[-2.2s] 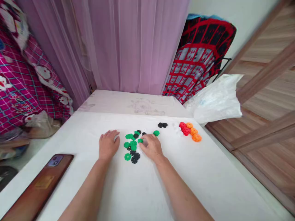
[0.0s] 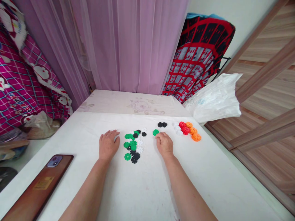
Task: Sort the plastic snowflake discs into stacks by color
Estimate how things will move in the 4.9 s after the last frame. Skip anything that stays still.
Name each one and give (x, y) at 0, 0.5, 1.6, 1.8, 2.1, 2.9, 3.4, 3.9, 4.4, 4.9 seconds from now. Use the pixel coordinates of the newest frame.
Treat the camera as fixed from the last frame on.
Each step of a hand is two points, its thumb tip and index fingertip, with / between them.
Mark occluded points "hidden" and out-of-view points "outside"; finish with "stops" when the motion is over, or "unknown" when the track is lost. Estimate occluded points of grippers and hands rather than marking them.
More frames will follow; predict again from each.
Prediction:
green snowflake disc: (136, 133) hidden (140, 138) (155, 132) stops
black snowflake disc: (136, 136) (136, 136) (136, 136) (136, 136) (136, 136) (135, 139) (151, 138) (163, 137) (164, 138) (167, 124)
right hand: (159, 138)/(154, 139) (141, 137)/(133, 132) (141, 140)/(141, 137) (155, 134)/(156, 131) (157, 132)/(159, 129) (136, 142)/(131, 138) (140, 138)/(137, 138) (169, 136)/(167, 134) (164, 139)/(164, 135) (167, 127)/(169, 122)

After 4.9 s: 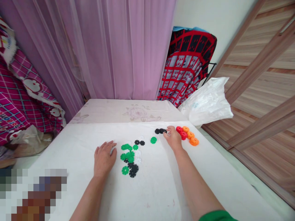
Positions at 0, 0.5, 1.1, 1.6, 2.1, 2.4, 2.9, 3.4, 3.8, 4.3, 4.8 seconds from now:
black snowflake disc: (142, 143) (142, 143) (142, 143) (142, 145) (165, 130) (163, 129) (162, 130) (162, 130) (162, 130) (162, 130) hidden
black snowflake disc: (137, 142) (137, 142) (137, 142) (137, 142) (137, 142) (137, 142) (137, 142) (137, 142) (137, 143) (137, 142) (160, 130)
right hand: (165, 133)/(166, 128) (164, 131)/(163, 126) (146, 147)/(143, 143) (142, 148)/(142, 143) (165, 131)/(167, 127) (163, 131)/(164, 127) (168, 135)/(164, 133) (166, 137)/(162, 135) (141, 145)/(135, 143) (138, 144)/(134, 139) (160, 132)/(158, 127)

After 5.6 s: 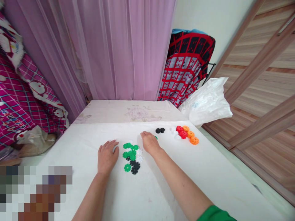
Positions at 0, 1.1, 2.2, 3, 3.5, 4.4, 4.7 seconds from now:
white snowflake disc: (140, 159) hidden (152, 150) hidden hidden hidden hidden
white snowflake disc: hidden hidden (140, 152) (141, 152) (149, 149) (154, 155) (156, 151)
left hand: (116, 147)/(118, 143) (116, 149)/(119, 145) (118, 157)/(121, 152) stops
right hand: (147, 139)/(141, 137) (143, 162)/(136, 160) (153, 153)/(151, 148) (144, 154)/(143, 152) (149, 151)/(150, 148) (153, 156)/(152, 155) (136, 172)/(136, 166)

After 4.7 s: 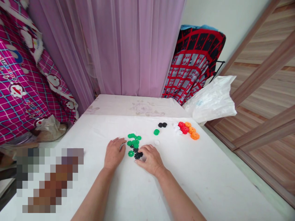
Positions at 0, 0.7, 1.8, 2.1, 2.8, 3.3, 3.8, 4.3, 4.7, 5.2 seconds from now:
bunch of black snowflake discs: (139, 155) (142, 149) (162, 124) (163, 124) (164, 124) (164, 124) hidden hidden hidden hidden
black snowflake disc: hidden hidden (142, 149) (142, 149) (142, 149) (166, 127) (164, 125) stops
green snowflake disc: hidden hidden hidden hidden hidden (136, 144) (136, 144) (136, 144) (137, 143) (144, 142)
right hand: (138, 158)/(138, 153) (143, 152)/(141, 145) (162, 125)/(162, 119) (162, 124)/(162, 119) (142, 152)/(141, 147) (167, 130)/(169, 125) (165, 124)/(167, 120) (144, 145)/(139, 144) (137, 147)/(135, 140) (145, 143)/(142, 140)

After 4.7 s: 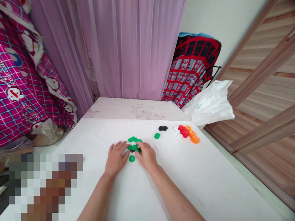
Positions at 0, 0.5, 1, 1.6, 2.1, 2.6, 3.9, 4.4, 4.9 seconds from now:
green snowflake disc: (138, 147) (145, 146) (145, 148) (159, 134) (157, 135) (157, 135) hidden hidden hidden
green snowflake disc: (140, 141) (140, 141) (140, 141) (140, 141) (140, 141) (140, 141) (157, 135) (158, 135) hidden
green snowflake disc: hidden hidden hidden hidden (135, 148) (135, 148) (135, 148) (136, 148) (154, 135)
right hand: (138, 151)/(136, 144) (146, 147)/(143, 144) (145, 150)/(143, 143) (159, 135)/(161, 126) (154, 140)/(151, 139) (141, 143)/(138, 140) (159, 134)/(159, 129) (138, 150)/(136, 148) (154, 138)/(154, 130)

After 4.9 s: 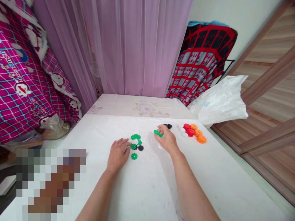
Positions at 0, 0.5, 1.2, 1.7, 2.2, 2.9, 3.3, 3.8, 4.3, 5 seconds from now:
green snowflake disc: (134, 157) (134, 157) (134, 157) (137, 152) (163, 132) (161, 133) (161, 133) hidden hidden hidden
green snowflake disc: (133, 147) (133, 147) (133, 147) (133, 147) (133, 147) (133, 147) (134, 144) (164, 130) (161, 134) (161, 134)
left hand: (128, 148)/(132, 145) (128, 147)/(131, 145) (125, 147)/(131, 144) (124, 146)/(129, 141) (125, 146)/(129, 142) (119, 143)/(124, 138) (121, 143)/(125, 139) (126, 145)/(128, 138) (138, 153)/(139, 144) (136, 149)/(136, 142)
right hand: (157, 136)/(157, 128) (163, 135)/(164, 127) (153, 143)/(151, 145) (139, 153)/(137, 151) (163, 134)/(163, 130) (137, 147)/(133, 145) (135, 146)/(132, 143) (164, 131)/(163, 130) (156, 133)/(153, 133) (140, 144)/(140, 139)

